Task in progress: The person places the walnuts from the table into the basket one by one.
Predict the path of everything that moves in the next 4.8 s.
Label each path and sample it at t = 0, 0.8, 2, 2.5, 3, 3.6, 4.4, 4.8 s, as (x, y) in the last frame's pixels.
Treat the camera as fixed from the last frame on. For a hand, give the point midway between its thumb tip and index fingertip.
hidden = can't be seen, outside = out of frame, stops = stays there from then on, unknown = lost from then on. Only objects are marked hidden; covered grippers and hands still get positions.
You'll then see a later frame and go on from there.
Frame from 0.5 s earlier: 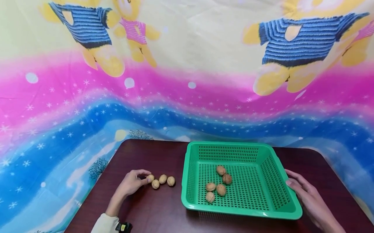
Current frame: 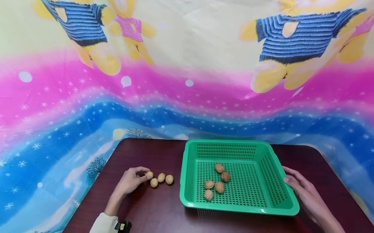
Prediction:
light brown walnut: (149, 175) (173, 157) (214, 161) (214, 165) (215, 169) (212, 176) stops
left hand: (152, 174) (176, 157) (219, 161) (219, 166) (218, 168) (217, 162) (173, 160) (160, 171)

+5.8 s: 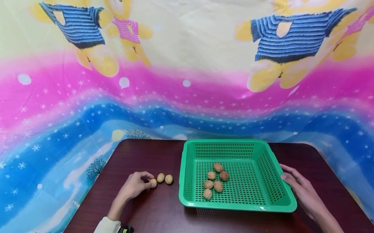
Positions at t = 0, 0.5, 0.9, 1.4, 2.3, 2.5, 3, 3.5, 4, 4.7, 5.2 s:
light brown walnut: (153, 183) (161, 162) (180, 152) (199, 150) (210, 155) (210, 156) (195, 177) stops
left hand: (156, 182) (164, 162) (184, 151) (202, 150) (214, 155) (214, 157) (214, 158) (208, 149) (174, 155) (164, 174) (164, 177)

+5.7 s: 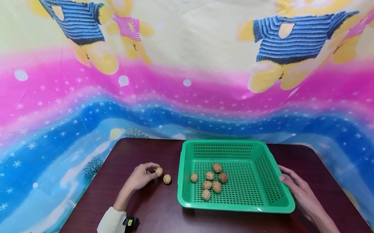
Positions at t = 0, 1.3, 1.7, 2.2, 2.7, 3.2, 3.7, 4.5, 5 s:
light brown walnut: (159, 172) (203, 149) (208, 153) (209, 156) (209, 168) stops
left hand: (162, 171) (207, 149) (213, 153) (213, 156) (212, 154) (194, 146) (170, 159) (171, 176) (170, 179)

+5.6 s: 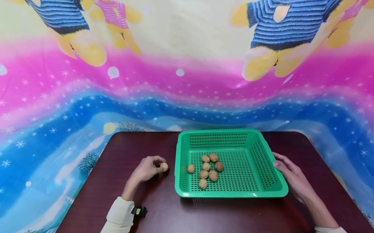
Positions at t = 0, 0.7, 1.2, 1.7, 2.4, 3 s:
light brown walnut: (164, 167) (166, 144) (181, 135) (197, 134) (205, 141) (215, 150)
left hand: (168, 166) (169, 145) (185, 134) (200, 134) (209, 141) (209, 141)

